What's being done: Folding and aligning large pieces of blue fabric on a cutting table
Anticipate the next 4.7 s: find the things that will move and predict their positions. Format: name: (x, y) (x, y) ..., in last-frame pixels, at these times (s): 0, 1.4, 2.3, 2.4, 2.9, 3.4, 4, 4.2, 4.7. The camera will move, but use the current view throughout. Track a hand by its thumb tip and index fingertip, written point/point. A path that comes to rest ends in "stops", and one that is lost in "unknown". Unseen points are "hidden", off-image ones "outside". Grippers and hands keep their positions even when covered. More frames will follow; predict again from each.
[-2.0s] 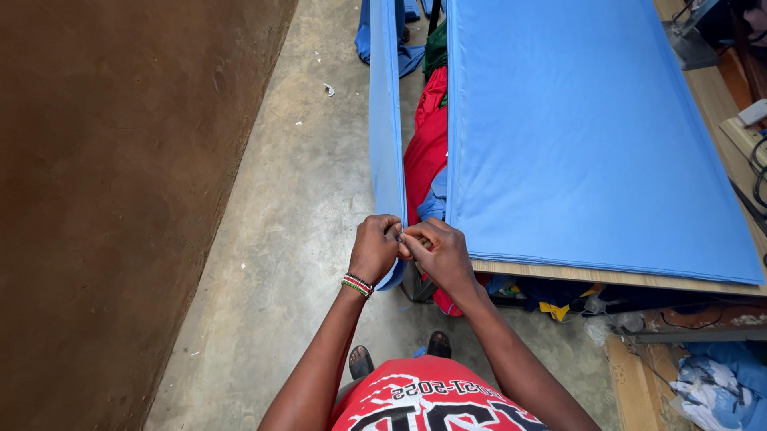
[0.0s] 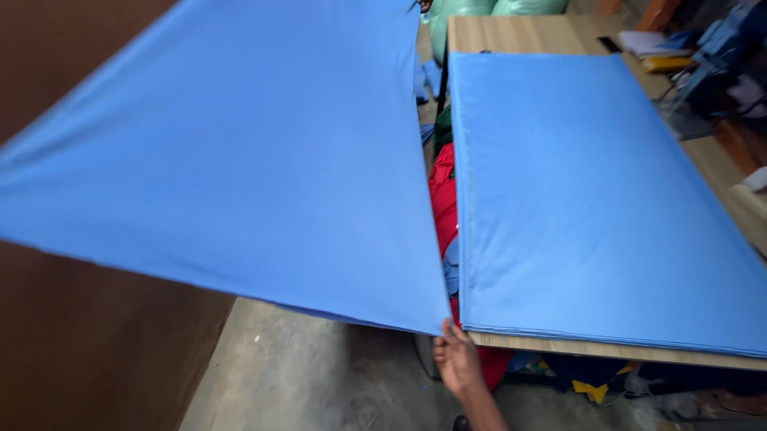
blue fabric sheet: (264, 168) (591, 191) (580, 192) (577, 196) (575, 215) (573, 224) (575, 224) (579, 219) (586, 209)
right hand: (442, 325)/(443, 323) outside outside outside outside outside outside outside outside

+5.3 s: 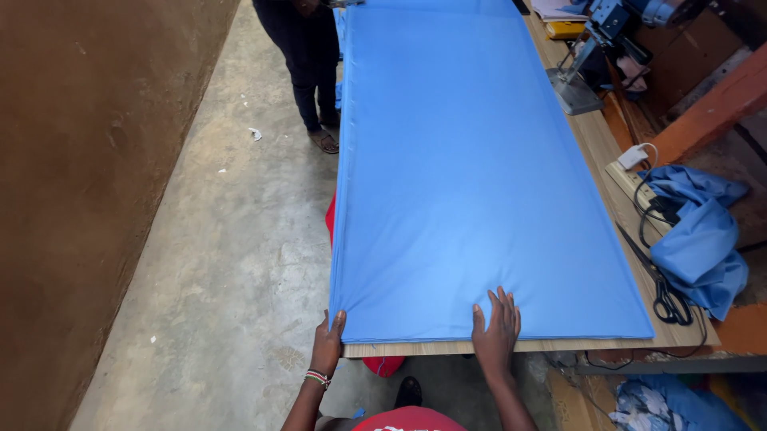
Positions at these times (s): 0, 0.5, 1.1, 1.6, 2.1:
left hand: (341, 311)/(344, 306) (341, 309)/(352, 320) (339, 309)/(350, 311) (338, 309)/(349, 313) (337, 308)/(347, 320)

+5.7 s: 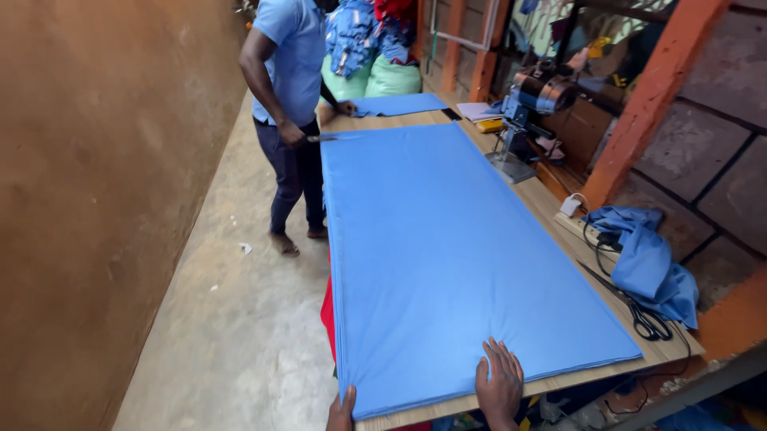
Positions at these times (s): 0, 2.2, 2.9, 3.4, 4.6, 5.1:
blue fabric sheet: (449, 257) (389, 280) stops
blue fabric sheet: hidden (143, 217) (143, 217) (239, 322) (219, 396) (227, 369)
left hand: (350, 386)/(354, 384) outside outside (249, 370)/(251, 373) outside outside
right hand: (483, 359)/(484, 342) outside outside (250, 359)/(244, 376) outside outside

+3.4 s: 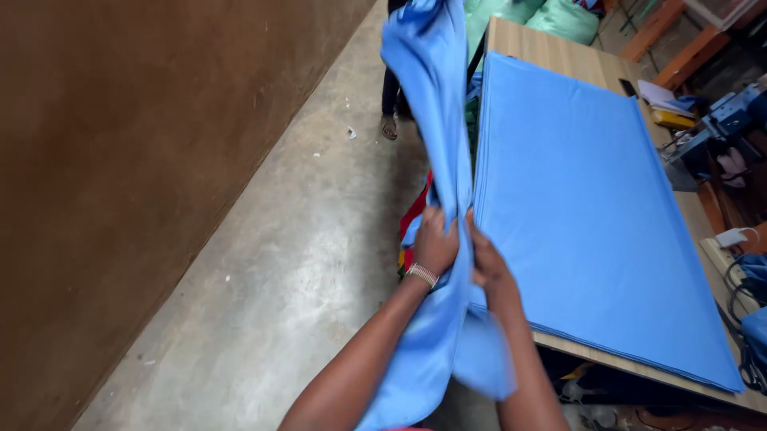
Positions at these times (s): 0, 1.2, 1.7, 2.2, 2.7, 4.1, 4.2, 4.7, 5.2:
blue fabric sheet: (441, 180) (406, 227) (425, 210) (402, 192) (414, 179) (415, 194) (409, 190) (408, 191) (425, 202)
left hand: (456, 218)/(452, 221) (375, 313)/(375, 307) (383, 263)/(385, 263) (339, 278)/(337, 293) (419, 277)/(424, 270) (393, 296)/(391, 301) (409, 300)/(396, 313) (407, 300)/(410, 304) (406, 300)/(412, 303)
right hand: (464, 210)/(447, 221) (412, 389)/(403, 381) (446, 385)/(434, 376) (435, 318)/(437, 315) (415, 334)/(407, 335) (436, 318)/(434, 314) (415, 319)/(420, 328) (418, 316)/(418, 310) (419, 311)/(416, 301)

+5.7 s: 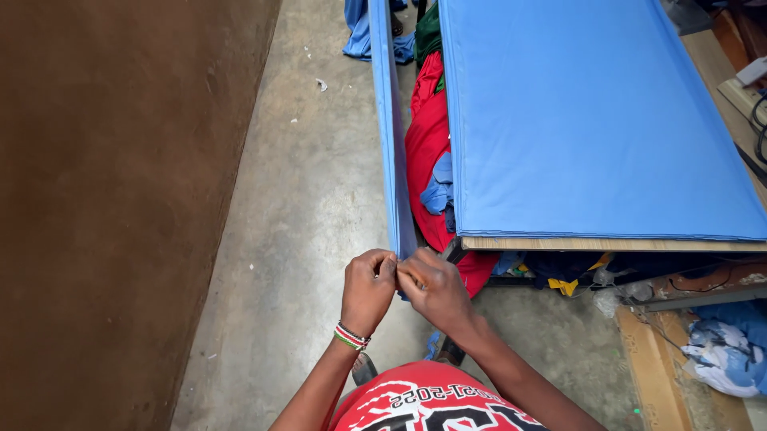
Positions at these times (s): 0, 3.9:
blue fabric sheet: (389, 138) (567, 105)
left hand: (391, 258)/(401, 267) (405, 210)/(394, 217)
right hand: (398, 270)/(397, 273) (751, 216)/(756, 225)

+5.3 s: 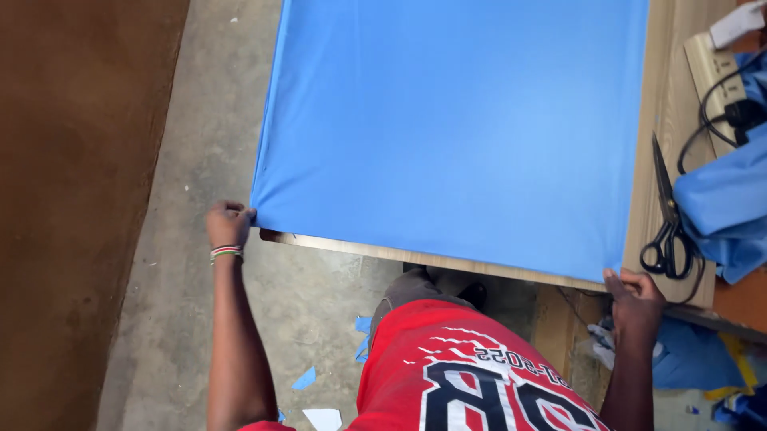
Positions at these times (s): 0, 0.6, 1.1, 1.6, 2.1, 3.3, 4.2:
blue fabric sheet: (455, 126) (421, 89) (430, 56) (458, 40) (449, 48) (448, 58) (443, 61)
stack of blue fabric layers: hidden hidden (590, 214) (592, 188) stops
left hand: (254, 208)/(240, 203) (311, 177)/(291, 150) (570, 211)/(555, 205) (573, 217)/(554, 217) (590, 214)/(568, 217) (596, 215)/(576, 218) (575, 210)/(554, 216)
right hand: (610, 273)/(619, 278) (591, 244)/(615, 242) (570, 231)/(606, 232) (587, 230)/(591, 223) (590, 228)/(588, 226) (595, 226)/(599, 221) (596, 222)/(601, 218)

